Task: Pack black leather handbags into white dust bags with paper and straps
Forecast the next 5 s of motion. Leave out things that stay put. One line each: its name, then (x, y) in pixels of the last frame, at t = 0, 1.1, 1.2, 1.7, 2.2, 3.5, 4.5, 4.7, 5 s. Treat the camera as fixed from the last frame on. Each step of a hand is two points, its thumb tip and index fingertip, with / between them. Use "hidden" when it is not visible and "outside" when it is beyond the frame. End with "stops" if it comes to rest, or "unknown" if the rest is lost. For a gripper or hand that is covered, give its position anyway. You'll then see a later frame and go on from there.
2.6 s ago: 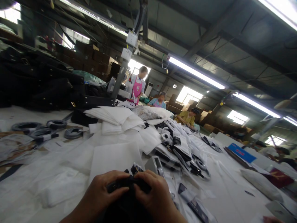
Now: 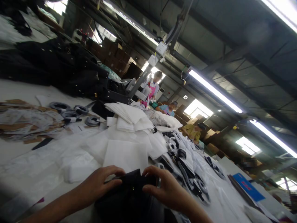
black leather handbag: (129, 202) (122, 201) (122, 201) (122, 205) (122, 206) (158, 216) (157, 201) stops
left hand: (121, 181)/(126, 175) (123, 184)/(127, 180) (123, 183)/(127, 181) (125, 186)/(126, 182) (127, 187)/(124, 184) (165, 188)/(170, 176) (161, 176)/(157, 168) (163, 185)/(161, 176) (160, 185)/(162, 174)
right hand: (145, 189)/(143, 177) (130, 183)/(131, 186) (130, 184)/(131, 187) (132, 188)/(130, 183) (131, 189)/(130, 183) (200, 209)/(190, 191) (166, 178)/(165, 170) (164, 175)/(160, 176) (168, 173)/(162, 166)

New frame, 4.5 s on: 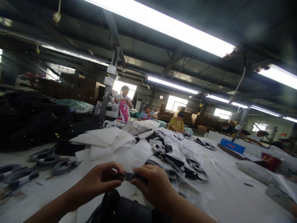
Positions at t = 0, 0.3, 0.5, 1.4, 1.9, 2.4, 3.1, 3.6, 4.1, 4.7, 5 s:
black leather handbag: (123, 211) (119, 212) (120, 212) (134, 222) (131, 222) outside outside outside outside (133, 220) (134, 218)
left hand: (122, 183)/(121, 177) (123, 191)/(123, 183) (123, 193)/(127, 180) (124, 200)/(124, 197) (132, 186)/(134, 191) (123, 180)/(125, 181) (125, 192)/(129, 184) (126, 188)/(130, 174) (121, 172)/(127, 165) (117, 172)/(127, 170) (119, 175)/(124, 178)
right hand: (131, 182)/(132, 175) (129, 180)/(128, 183) (130, 176)/(124, 173) (131, 190)/(126, 188) (131, 189)/(124, 206) (130, 188)/(127, 189) (128, 191)/(129, 191) (105, 196)/(105, 191) (110, 185)/(104, 189) (112, 186)/(106, 188) (114, 187)/(108, 188)

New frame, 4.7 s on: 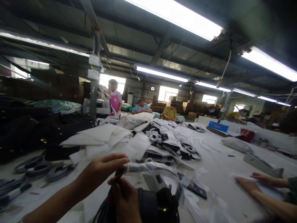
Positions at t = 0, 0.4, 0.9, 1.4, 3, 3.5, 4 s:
black leather handbag: (140, 206) (141, 204) (142, 205) (140, 210) (147, 198) (141, 173) (137, 183)
left hand: (118, 167)/(128, 164) (120, 169)/(126, 171) (123, 173)/(128, 160) (123, 164)/(124, 153) unknown
right hand: (115, 181)/(109, 184) (118, 181)/(111, 183) (113, 181)/(107, 189) (168, 179)/(162, 171) (168, 175)/(165, 179) (161, 162)/(157, 168) (154, 162)/(151, 162)

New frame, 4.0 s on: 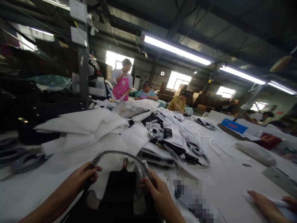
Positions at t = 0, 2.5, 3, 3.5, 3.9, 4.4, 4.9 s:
black leather handbag: (116, 203) outside stops
white foam wrapping sheet: (135, 138) (133, 141) (133, 140) (127, 166) outside outside outside
right hand: (146, 177)/(143, 171) (145, 152)/(141, 143) (144, 134)/(146, 132) (116, 190)/(116, 189) outside outside outside

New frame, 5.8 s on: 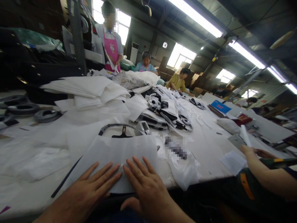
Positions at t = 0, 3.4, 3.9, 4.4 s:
white foam wrapping sheet: (118, 164) (113, 166) (112, 166) (113, 169)
right hand: (123, 207)/(124, 169) (122, 178)/(117, 177) (120, 180)/(117, 179) (118, 186)/(117, 183)

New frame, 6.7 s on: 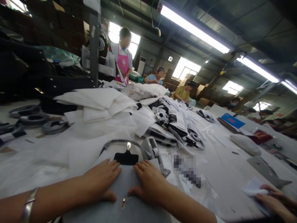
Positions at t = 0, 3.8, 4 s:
black leather handbag: (122, 195) outside outside
white foam wrapping sheet: (122, 193) outside outside
left hand: (112, 198)/(121, 174) (111, 210)/(115, 202) outside/(118, 220)
right hand: (127, 194)/(132, 172) outside outside

